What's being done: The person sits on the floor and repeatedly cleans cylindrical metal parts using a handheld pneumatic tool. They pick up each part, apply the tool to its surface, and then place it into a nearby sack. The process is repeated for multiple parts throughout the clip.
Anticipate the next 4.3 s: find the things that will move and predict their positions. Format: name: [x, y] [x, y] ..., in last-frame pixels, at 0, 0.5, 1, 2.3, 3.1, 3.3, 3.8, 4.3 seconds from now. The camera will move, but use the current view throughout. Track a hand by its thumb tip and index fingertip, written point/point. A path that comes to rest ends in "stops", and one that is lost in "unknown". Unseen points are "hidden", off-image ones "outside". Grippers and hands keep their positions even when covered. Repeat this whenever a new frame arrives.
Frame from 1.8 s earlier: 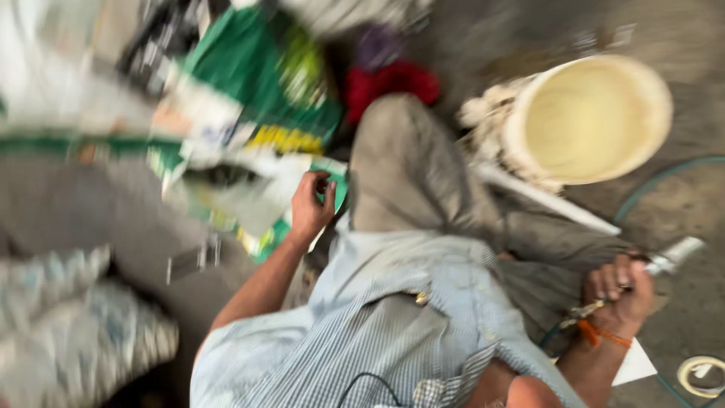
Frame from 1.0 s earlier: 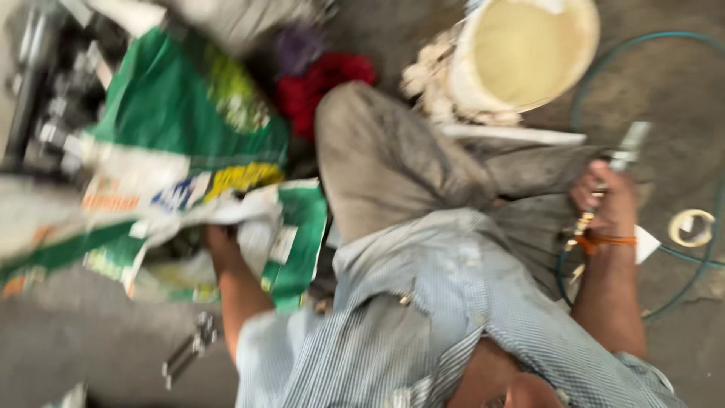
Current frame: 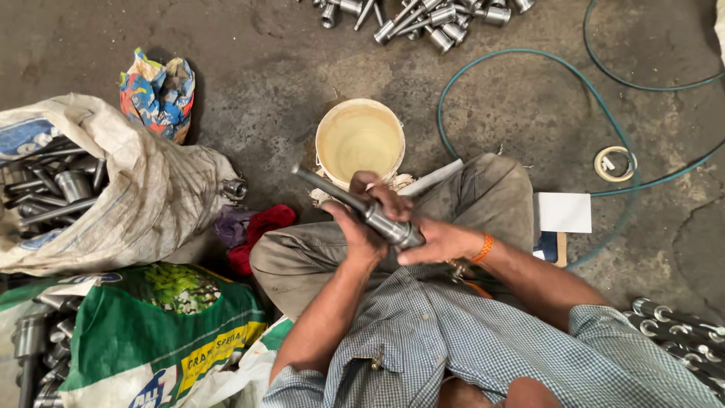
pneumatic tool with orange valve and air hose: [415, 239] [413, 245] [399, 225] [453, 188] [425, 209] [422, 206] [417, 199] [420, 184]
cylindrical steel part with long stem: [372, 214] [367, 222] [360, 192] [430, 144] [396, 177] [393, 175] [388, 172] [384, 160]
left hand: [328, 205]/[373, 190] [310, 190]/[323, 145] [300, 197]/[313, 153] [432, 192]/[447, 178] [416, 188]/[434, 190] [411, 185]/[431, 189] [404, 182]/[428, 185] [396, 175]/[418, 169]
right hand: [402, 260]/[399, 243] [398, 262]/[394, 244] [389, 248]/[387, 229] [445, 195]/[453, 209] [442, 248]/[427, 217] [439, 254]/[421, 215] [435, 249]/[417, 206] [439, 212]/[435, 183]

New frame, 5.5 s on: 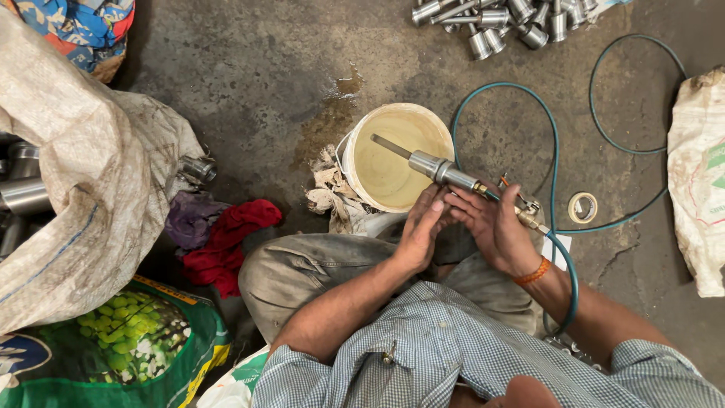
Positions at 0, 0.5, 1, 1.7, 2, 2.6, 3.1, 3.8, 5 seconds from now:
pneumatic tool with orange valve and air hose: [461, 179] [454, 174] [450, 173] [450, 232] [451, 241] [440, 235] [448, 236] [447, 242] [500, 199]
cylindrical steel part with long stem: [417, 160] [412, 156] [411, 158] [419, 179] [423, 185] [442, 194] [441, 199] [443, 207] hidden
left hand: [437, 203]/[442, 182] [431, 198]/[436, 175] [429, 197]/[434, 175] [414, 165]/[429, 179] [425, 175]/[439, 187] [470, 197]/[458, 195] [452, 224]/[444, 188] [480, 225]/[450, 152] outside
right hand: [518, 185]/[467, 180] [506, 174]/[460, 170] [499, 173]/[455, 169] [465, 270]/[485, 247] [481, 268]/[489, 241] [424, 242]/[429, 225] [432, 246]/[438, 225] [436, 247]/[434, 216] [488, 207]/[483, 204]

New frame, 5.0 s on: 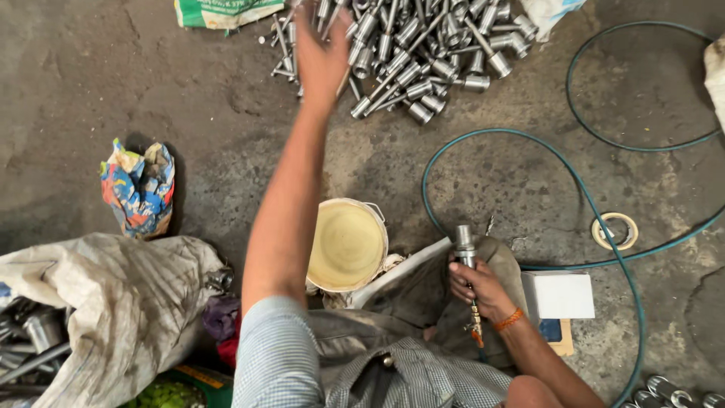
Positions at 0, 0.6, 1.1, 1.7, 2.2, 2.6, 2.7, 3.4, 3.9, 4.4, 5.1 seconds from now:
pneumatic tool with orange valve and air hose: [466, 254] [482, 237] [475, 234] [464, 243] [405, 279] [384, 291] [385, 296] [395, 301] [382, 307] [389, 304] [442, 260]
cylindrical steel part with long stem: hidden hidden hidden hidden outside [323, 304] [327, 303] [361, 268] [332, 306] [353, 262] [439, 215]
left hand: [350, 19]/outside outside outside outside [230, 389]/[227, 381] [345, 301]/[355, 293] [360, 313]/[366, 296] [258, 332]/[270, 264] [248, 368]/[261, 284] [302, 308]/[281, 263] [430, 307]/[428, 310]
right hand: [453, 266]/[451, 263] [468, 241]/[479, 255] [464, 238]/[477, 250] [448, 251]/[458, 257] [393, 297]/[401, 287] [380, 301]/[376, 274] [382, 315]/[378, 302] [382, 323]/[380, 305] [374, 330]/[375, 315] [383, 324]/[380, 314] [427, 261]/[435, 273]

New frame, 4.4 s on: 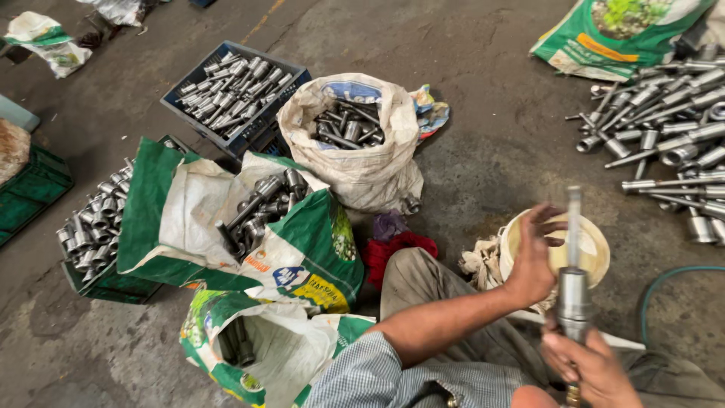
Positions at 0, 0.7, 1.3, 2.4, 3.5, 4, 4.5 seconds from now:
pneumatic tool with orange valve and air hose: [573, 331] [652, 354] outside [561, 349] [594, 327] [604, 314] [604, 301]
cylindrical steel part with long stem: [573, 272] [693, 312] [596, 334] [554, 296] [567, 280] [568, 272] [564, 263]
left hand: [557, 246]/[550, 212] [605, 375]/[590, 378] [609, 365]/[622, 394] [574, 322]/[589, 345] [570, 299]/[605, 319] [575, 301]/[601, 315] [569, 292]/[597, 298]
right hand: [552, 339]/[551, 332] [630, 340]/[630, 357] outside/[594, 399] [548, 387]/[566, 342] [604, 360]/[613, 335] [646, 341]/[622, 322] [662, 325]/[620, 312]

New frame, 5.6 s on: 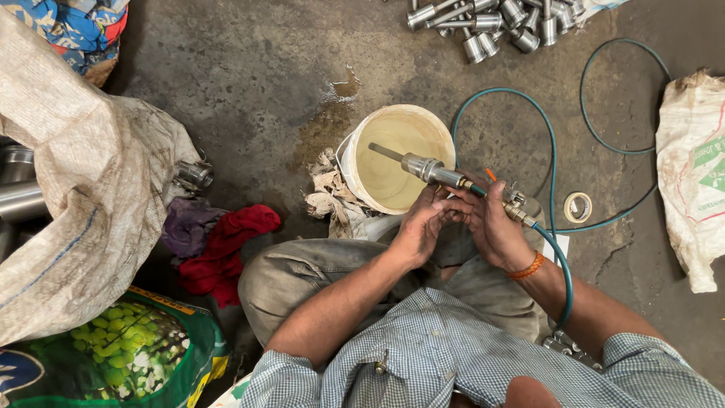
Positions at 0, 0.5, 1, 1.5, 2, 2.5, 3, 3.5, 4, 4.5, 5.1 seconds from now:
pneumatic tool with orange valve and air hose: [450, 178] [447, 178] [456, 240] [491, 283] [450, 251] [452, 252] [459, 266] [456, 267] [470, 258] [482, 214] [487, 213]
cylindrical steel part with long stem: [410, 162] [408, 163] [417, 191] [487, 230] [457, 215] [447, 222] [426, 231] [432, 232] [480, 219] [476, 44] hidden
left hand: [439, 203]/[452, 179] [435, 199]/[451, 184] [414, 184]/[436, 198] [502, 249]/[500, 247] [484, 215]/[473, 211] [470, 243]/[457, 200] [422, 196]/[402, 192] [434, 197]/[410, 191] [491, 171]/[467, 171] [500, 32]/[483, 22] [395, 25]/[392, 12]
right hand: [501, 183]/[456, 174] [500, 185]/[457, 175] [474, 291]/[480, 241] [501, 296]/[473, 277] [440, 270]/[428, 260] [441, 271]/[434, 242] [446, 286]/[434, 252] [448, 288]/[431, 256] [460, 277]/[449, 249] [475, 230]/[467, 226] [482, 225]/[472, 221]

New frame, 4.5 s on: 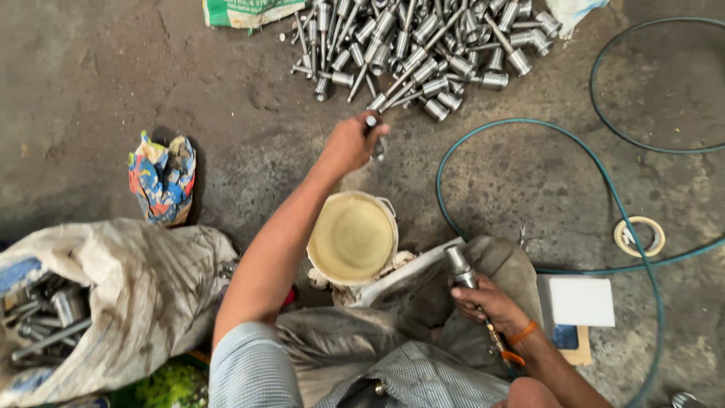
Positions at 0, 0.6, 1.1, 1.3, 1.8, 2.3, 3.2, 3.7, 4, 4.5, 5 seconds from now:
pneumatic tool with orange valve and air hose: [463, 273] [468, 272] [484, 259] [485, 254] [474, 277] [454, 296] [400, 383] [404, 397] [397, 383] [414, 364] [423, 337]
cylindrical steel part with long stem: hidden hidden hidden hidden hidden outside [342, 380] [348, 390] [346, 364] [371, 335] [363, 313]
left hand: [389, 122]/[379, 115] [291, 154]/[291, 145] outside outside outside outside [290, 372]/[346, 343] [281, 374]/[292, 298] [280, 384]/[296, 311] [307, 346]/[315, 298] [383, 337]/[353, 292]
right hand: [455, 292]/[452, 287] [462, 286]/[456, 281] [480, 266]/[478, 270] [480, 260]/[485, 269] [465, 287]/[485, 295] [443, 315]/[457, 312] outside/[386, 376] outside/[371, 370] [386, 404]/[374, 364] [398, 394]/[399, 372] [413, 358]/[418, 345]

